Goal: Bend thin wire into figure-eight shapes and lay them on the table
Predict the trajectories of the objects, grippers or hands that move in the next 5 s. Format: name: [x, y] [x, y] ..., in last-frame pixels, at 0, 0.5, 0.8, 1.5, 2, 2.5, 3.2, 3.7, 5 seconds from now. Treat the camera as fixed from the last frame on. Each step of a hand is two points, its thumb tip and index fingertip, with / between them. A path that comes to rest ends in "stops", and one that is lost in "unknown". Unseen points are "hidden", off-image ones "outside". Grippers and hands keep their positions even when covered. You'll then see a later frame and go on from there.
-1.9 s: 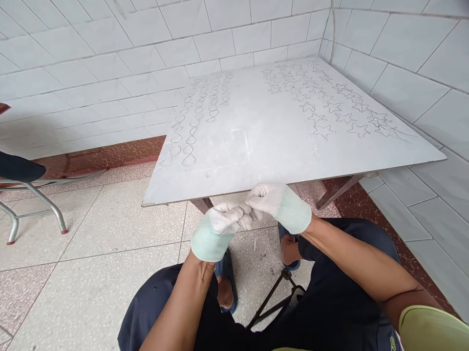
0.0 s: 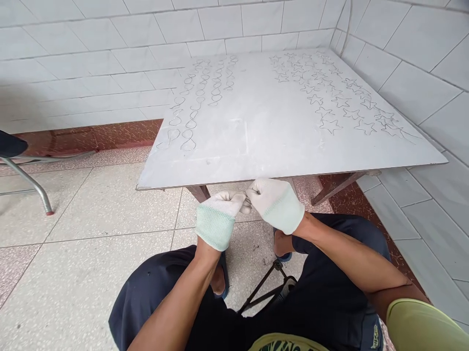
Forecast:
thin metal wire piece: [246, 199] [237, 195] [237, 197] [237, 200] [240, 198] [237, 194] [232, 193] stops
left hand: [245, 193]/[246, 200] [232, 189]/[234, 198] [235, 191]/[234, 200] [236, 194]/[235, 204] [236, 192]/[237, 203] [232, 190]/[233, 198] [233, 185]/[230, 199] [225, 181]/[228, 189] unknown
right hand: [250, 189]/[253, 200] [242, 198]/[247, 209] [245, 197]/[249, 205] [246, 195]/[250, 204] [243, 191]/[249, 204] [243, 192]/[244, 200] [237, 193]/[238, 208] [233, 201]/[232, 212] [233, 196]/[240, 211]

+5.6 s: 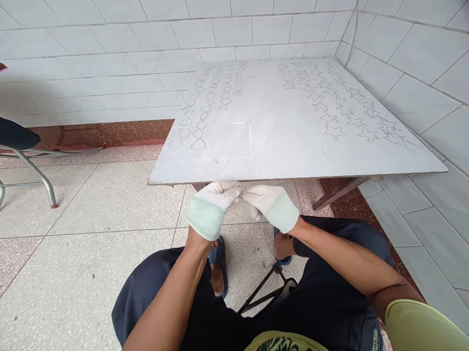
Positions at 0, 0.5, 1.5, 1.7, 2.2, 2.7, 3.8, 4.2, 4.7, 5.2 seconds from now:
thin metal wire piece: [239, 192] [233, 189] [234, 186] [236, 190] [236, 187] [239, 189] [245, 188] [243, 190] [247, 200] [252, 192]
left hand: [241, 189]/[239, 187] [234, 185]/[230, 186] [240, 184]/[239, 184] [240, 184]/[238, 188] [239, 184]/[235, 190] [240, 184]/[235, 191] [246, 189]/[244, 195] [245, 194]/[241, 199] [248, 211]/[247, 214] [250, 197]/[245, 207]
right hand: [241, 194]/[247, 208] [238, 194]/[241, 204] [240, 195]/[240, 202] [240, 195]/[241, 205] [247, 191]/[238, 190] [246, 193]/[237, 194] [249, 191]/[249, 199] [246, 195]/[240, 201] [244, 196]/[254, 208] [250, 182]/[256, 193]

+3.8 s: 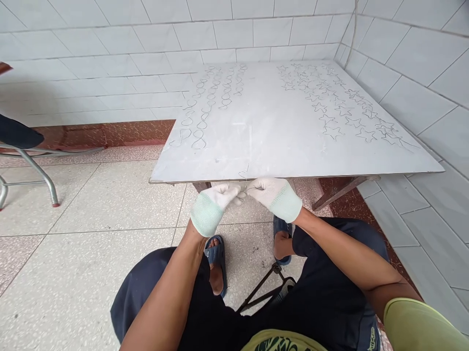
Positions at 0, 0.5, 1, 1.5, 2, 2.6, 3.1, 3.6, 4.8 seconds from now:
thin metal wire piece: [244, 186] [243, 188] [246, 198] [251, 191] [246, 190] [248, 189] [248, 191] [245, 192] [242, 190]
left hand: [245, 187]/[243, 194] [244, 192]/[241, 198] [247, 210]/[246, 212] [249, 196]/[244, 206] [240, 195]/[240, 206] [242, 193]/[242, 207] [238, 197]/[241, 207] [239, 194]/[240, 202] [238, 189]/[235, 202]
right hand: [248, 189]/[248, 197] [245, 194]/[239, 199] [243, 194]/[253, 206] [249, 181]/[255, 192] [244, 185]/[250, 198] [247, 184]/[251, 195] [246, 186]/[251, 198] [245, 188]/[248, 200] [245, 185]/[243, 185]

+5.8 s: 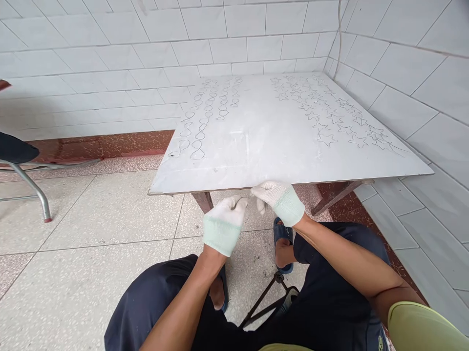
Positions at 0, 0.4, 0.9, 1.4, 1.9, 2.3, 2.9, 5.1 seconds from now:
thin metal wire piece: [248, 195] [248, 201] [241, 196] [242, 202] [242, 203] [242, 207] [242, 205] [239, 203]
left hand: [242, 200]/[243, 208] [248, 205]/[242, 210] [236, 197]/[237, 204] [241, 200]/[239, 208] [241, 206]/[235, 211] stops
right hand: [247, 186]/[257, 205] [244, 196]/[258, 211] [240, 204]/[253, 204] [248, 205]/[251, 209] [250, 205]/[254, 207] [244, 206]/[255, 208] [247, 202]/[251, 204] [240, 203]/[243, 213]

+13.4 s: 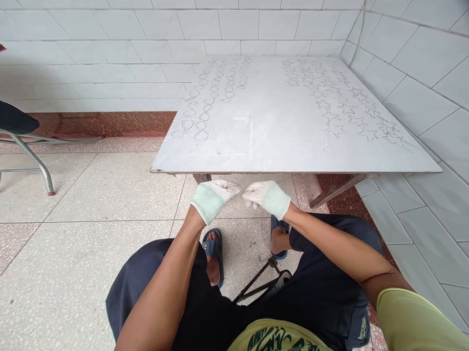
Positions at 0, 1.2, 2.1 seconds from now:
thin metal wire piece: [241, 189] [240, 183] [244, 177]
right hand: [242, 196]/[243, 200] [249, 188]/[244, 194] [251, 183]/[248, 190]

